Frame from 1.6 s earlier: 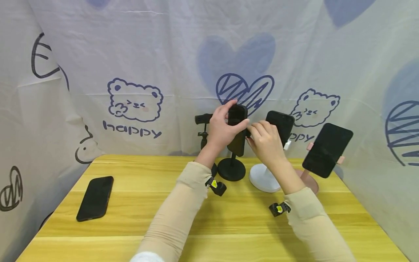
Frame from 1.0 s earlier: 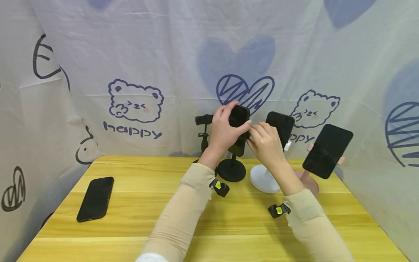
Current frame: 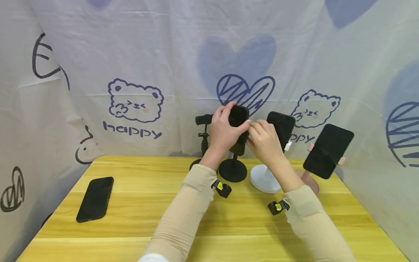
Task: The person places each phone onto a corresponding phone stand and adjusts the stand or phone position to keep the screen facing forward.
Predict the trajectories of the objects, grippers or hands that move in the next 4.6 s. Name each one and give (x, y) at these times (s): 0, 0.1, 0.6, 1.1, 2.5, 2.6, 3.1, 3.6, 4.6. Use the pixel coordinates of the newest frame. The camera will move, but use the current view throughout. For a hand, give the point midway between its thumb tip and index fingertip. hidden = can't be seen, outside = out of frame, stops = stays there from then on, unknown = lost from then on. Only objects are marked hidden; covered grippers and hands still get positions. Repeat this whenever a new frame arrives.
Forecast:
left hand: (239, 113) (240, 113) (239, 113) (239, 112) (240, 113) (240, 114) (236, 119) (228, 125) (207, 138)

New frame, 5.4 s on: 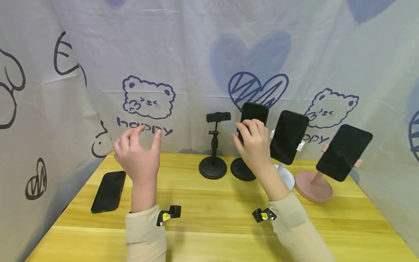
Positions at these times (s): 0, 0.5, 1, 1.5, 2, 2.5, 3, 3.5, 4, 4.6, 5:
black smartphone with cracked screen: (109, 191) (109, 191) (109, 191) (108, 192) (108, 192) (108, 191) (108, 192) (108, 191) (109, 187) (110, 178) (117, 170)
black phone stand with adjustable pole: (215, 143) (215, 143) (213, 146) (213, 146) (211, 145) (209, 145) (204, 147) stops
left hand: (154, 129) (121, 137) (102, 155) (107, 171) (116, 175) (116, 180) (117, 180) (117, 180) (115, 175) (115, 164) (120, 156)
right hand: (231, 129) (226, 123) (220, 119) (221, 115) (223, 114) (219, 117) stops

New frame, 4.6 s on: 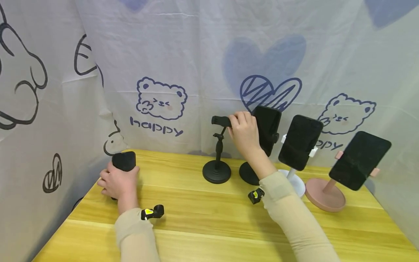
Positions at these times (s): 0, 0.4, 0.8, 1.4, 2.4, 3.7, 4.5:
black smartphone with cracked screen: (123, 175) (130, 169) (140, 160) (154, 151) (177, 147) (212, 127) (220, 120)
left hand: (127, 162) (132, 155) (142, 148) (155, 139) (178, 136) (213, 118) (221, 109)

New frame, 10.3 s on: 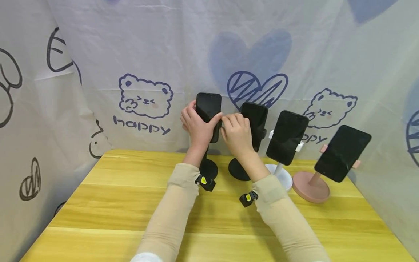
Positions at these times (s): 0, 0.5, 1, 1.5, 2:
left hand: (207, 108) (204, 112) (202, 119) (201, 129) (195, 139)
right hand: (220, 122) (219, 120) (219, 127) (215, 141) (227, 156)

